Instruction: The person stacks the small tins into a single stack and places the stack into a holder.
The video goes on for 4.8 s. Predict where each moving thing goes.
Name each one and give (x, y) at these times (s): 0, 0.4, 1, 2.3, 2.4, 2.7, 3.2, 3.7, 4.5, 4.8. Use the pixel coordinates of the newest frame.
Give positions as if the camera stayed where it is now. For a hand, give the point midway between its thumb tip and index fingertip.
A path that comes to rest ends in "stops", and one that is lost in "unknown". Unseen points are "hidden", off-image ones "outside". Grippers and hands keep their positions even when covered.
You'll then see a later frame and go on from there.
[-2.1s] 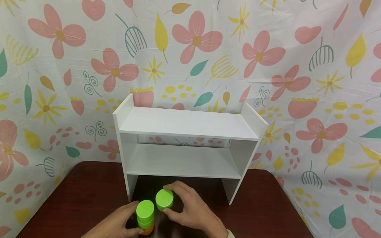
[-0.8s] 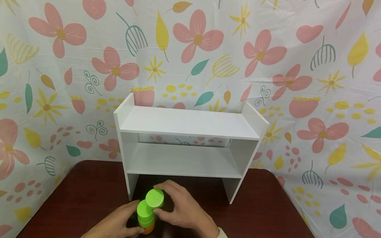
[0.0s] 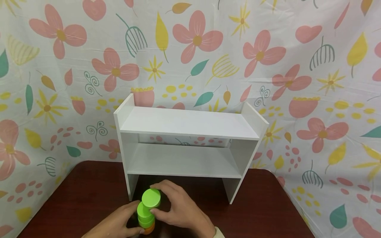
right hand: (155, 199) (153, 199) (151, 199) (150, 202) (150, 202) (150, 202) (151, 201) (154, 205) (159, 208) (161, 213)

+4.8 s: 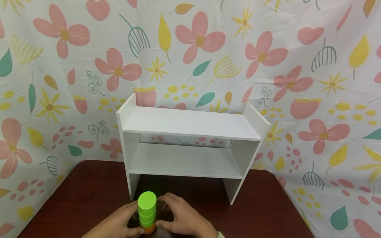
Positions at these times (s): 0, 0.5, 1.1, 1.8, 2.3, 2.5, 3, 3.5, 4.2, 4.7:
green round tin: (147, 202) (149, 203) (153, 204) (159, 204) (163, 203) (165, 203) (168, 203) (170, 202) (173, 203) (176, 203)
green round tin: (147, 215) (149, 216) (153, 217) (158, 217) (162, 217) (164, 217) (167, 216) (169, 216) (172, 216) (175, 216)
green round tin: (147, 223) (149, 224) (152, 225) (157, 225) (162, 225) (163, 225) (167, 224) (168, 224) (171, 224) (173, 224)
orange round tin: (149, 229) (150, 230) (153, 232) (157, 232) (162, 231) (164, 231) (167, 230) (168, 230) (171, 230) (173, 230)
left hand: (156, 218) (157, 220) (161, 220) (166, 220) (170, 220) (172, 219) (175, 218) (176, 218) (179, 218) (182, 219)
right hand: (162, 212) (162, 218) (160, 221) (163, 223) (168, 222) (170, 222) (173, 222) (175, 222) (178, 222) (180, 222)

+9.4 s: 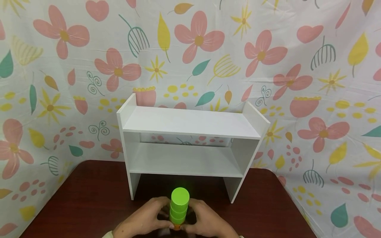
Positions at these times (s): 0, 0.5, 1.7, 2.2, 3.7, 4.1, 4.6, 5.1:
green round tin: (180, 198) (180, 196) (182, 188) (183, 184) (187, 159) (187, 152) (188, 143) (189, 137)
green round tin: (179, 212) (179, 210) (180, 204) (181, 200) (185, 177) (185, 169) (186, 161) (187, 155)
green round tin: (177, 221) (177, 219) (179, 213) (180, 210) (184, 187) (184, 180) (185, 173) (185, 167)
orange round tin: (177, 227) (177, 225) (178, 220) (180, 218) (182, 197) (182, 190) (184, 183) (185, 177)
left hand: (183, 217) (183, 215) (184, 209) (185, 206) (188, 187) (188, 180) (189, 174) (189, 168)
right hand: (183, 217) (183, 215) (185, 209) (186, 206) (190, 186) (190, 180) (192, 174) (193, 169)

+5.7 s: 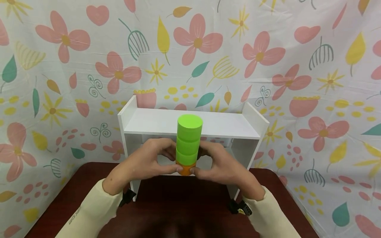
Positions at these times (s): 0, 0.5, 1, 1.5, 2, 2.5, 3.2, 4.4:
green round tin: (190, 127) (191, 116) (193, 108) (195, 99) (197, 92) (197, 85) stops
green round tin: (188, 146) (190, 136) (191, 128) (193, 120) (194, 112) (194, 105) (195, 100) (193, 100)
green round tin: (186, 159) (188, 150) (189, 143) (191, 135) (192, 127) (192, 120) (193, 114) (192, 114)
orange round tin: (186, 170) (187, 162) (188, 156) (190, 148) (191, 141) (191, 133) (192, 127) (191, 126)
left hand: (189, 162) (190, 155) (191, 149) (192, 142) (194, 133) (194, 127) (196, 121) (195, 120)
right hand: (195, 162) (195, 153) (197, 147) (198, 139) (200, 133) (201, 126) (201, 121) (200, 121)

